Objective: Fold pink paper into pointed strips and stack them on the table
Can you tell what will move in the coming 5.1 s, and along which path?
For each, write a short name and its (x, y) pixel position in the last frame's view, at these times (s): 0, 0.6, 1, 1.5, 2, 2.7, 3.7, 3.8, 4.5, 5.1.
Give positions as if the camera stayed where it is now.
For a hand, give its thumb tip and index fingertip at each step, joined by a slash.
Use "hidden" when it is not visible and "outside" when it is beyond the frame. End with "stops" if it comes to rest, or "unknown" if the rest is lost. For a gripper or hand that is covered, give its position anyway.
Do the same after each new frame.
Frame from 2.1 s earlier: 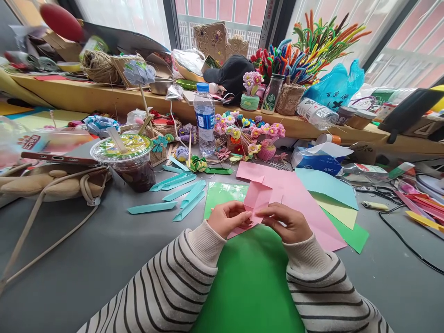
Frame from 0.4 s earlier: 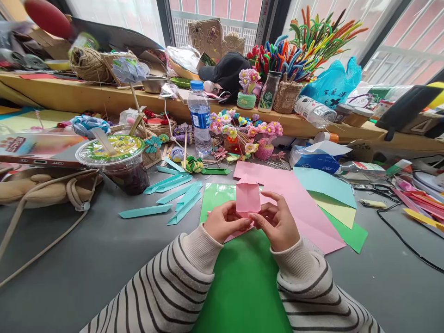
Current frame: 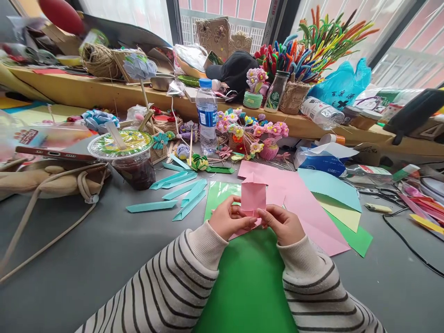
small folded pink paper: (253, 199) (253, 198) (254, 197) (261, 202) (267, 202) (270, 205) (257, 215) (256, 215) (253, 216) (256, 216)
left hand: (259, 221)/(247, 205) (259, 217)/(246, 204) (260, 217)/(244, 201) (262, 225)/(248, 201) (263, 225)/(250, 203) (259, 221)/(248, 201) (253, 208)/(250, 210) (253, 207)/(250, 209) (250, 201)/(252, 208) (252, 209)/(250, 207)
right hand: (258, 210)/(258, 216) (257, 210)/(259, 218) (257, 210)/(258, 219) (252, 213)/(255, 219) (257, 208)/(262, 219) (258, 209)/(263, 224) (268, 210)/(264, 205) (267, 210)/(263, 203) (266, 215)/(260, 208) (268, 210)/(261, 202)

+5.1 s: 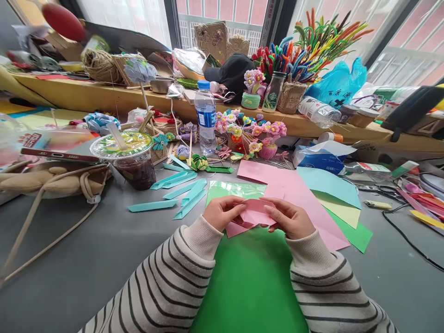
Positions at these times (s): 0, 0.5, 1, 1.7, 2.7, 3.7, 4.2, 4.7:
right hand: (267, 207)/(260, 200) (266, 211)/(261, 204) (265, 212)/(259, 203) (267, 215)/(261, 208) (265, 209)/(259, 210) stops

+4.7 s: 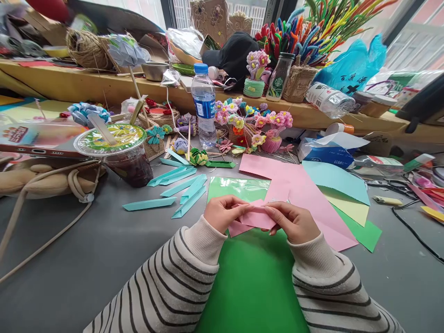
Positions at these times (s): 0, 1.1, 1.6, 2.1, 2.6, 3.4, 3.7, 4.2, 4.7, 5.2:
left hand: (255, 207)/(249, 209) (255, 210)/(256, 212) (252, 203)/(249, 206) (247, 199)/(246, 205) (247, 196)/(241, 190) (250, 201)/(235, 185) (255, 207)/(242, 188) (266, 225)/(256, 198) (262, 218)/(256, 219) (258, 208)/(259, 214)
right hand: (268, 208)/(260, 211) (262, 211)/(259, 216) (267, 208)/(266, 212) (270, 205)/(268, 213) (267, 205)/(264, 209) (259, 215)/(262, 225) (261, 214)/(269, 232) (273, 201)/(273, 208) (272, 209)/(268, 208) (269, 209)/(267, 205)

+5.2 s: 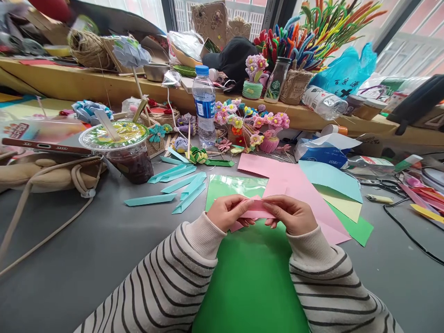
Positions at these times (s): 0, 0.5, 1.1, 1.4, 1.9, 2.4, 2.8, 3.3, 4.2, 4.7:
left hand: (255, 203)/(256, 210) (251, 204)/(257, 199) (255, 199)/(257, 207) stops
right hand: (266, 205)/(264, 201) (266, 205)/(263, 201) (267, 207)/(263, 202) (271, 200)/(263, 202) (264, 203)/(261, 209) (262, 201)/(260, 210) (263, 202)/(261, 208) stops

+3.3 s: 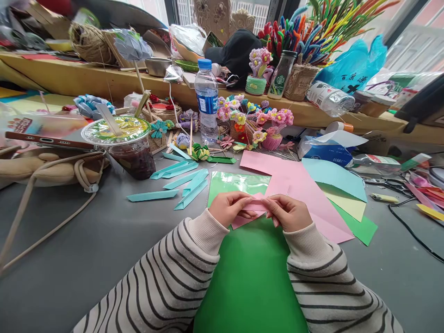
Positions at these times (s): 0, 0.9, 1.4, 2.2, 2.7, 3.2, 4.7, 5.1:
small folded pink paper: (256, 205) (257, 206) (259, 207) (257, 204) (256, 202) (256, 203) (251, 201) (245, 197)
left hand: (256, 200)/(255, 201) (258, 205)/(256, 205) (258, 204)/(256, 204) (255, 200)/(254, 202) (257, 202)/(254, 203) (258, 204)/(255, 201) (259, 209)/(259, 205) (253, 201)/(250, 200)
right hand: (264, 199)/(262, 205) (264, 202)/(264, 204) (269, 199)/(263, 202) (267, 201)/(265, 202) (267, 201)/(265, 201) (267, 199)/(262, 201) (261, 206)/(256, 211) (262, 209)/(258, 203)

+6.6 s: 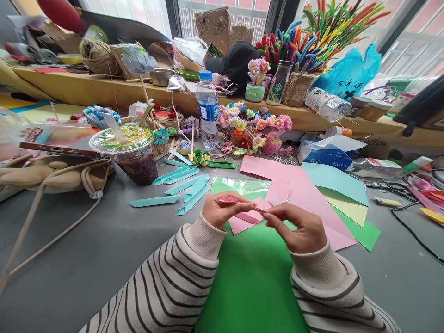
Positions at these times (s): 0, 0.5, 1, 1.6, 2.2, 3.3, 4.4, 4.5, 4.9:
small folded pink paper: (246, 206) (251, 205) (253, 205) (252, 200) (252, 203) (251, 203) stops
left hand: (253, 206)/(251, 205) (252, 200)/(252, 200) (248, 196)/(247, 199) (251, 199)/(242, 187) (253, 203)/(246, 194) (247, 195)/(241, 197) (253, 203)/(247, 200) (254, 204)/(249, 201) (257, 207)/(252, 200)
right hand: (268, 215)/(264, 217) (264, 210)/(264, 214) (264, 208)/(265, 215) (268, 207)/(268, 210) (268, 207)/(262, 211) (266, 214)/(261, 202) (261, 209)/(257, 206) (261, 210)/(258, 210) (261, 214)/(261, 217)

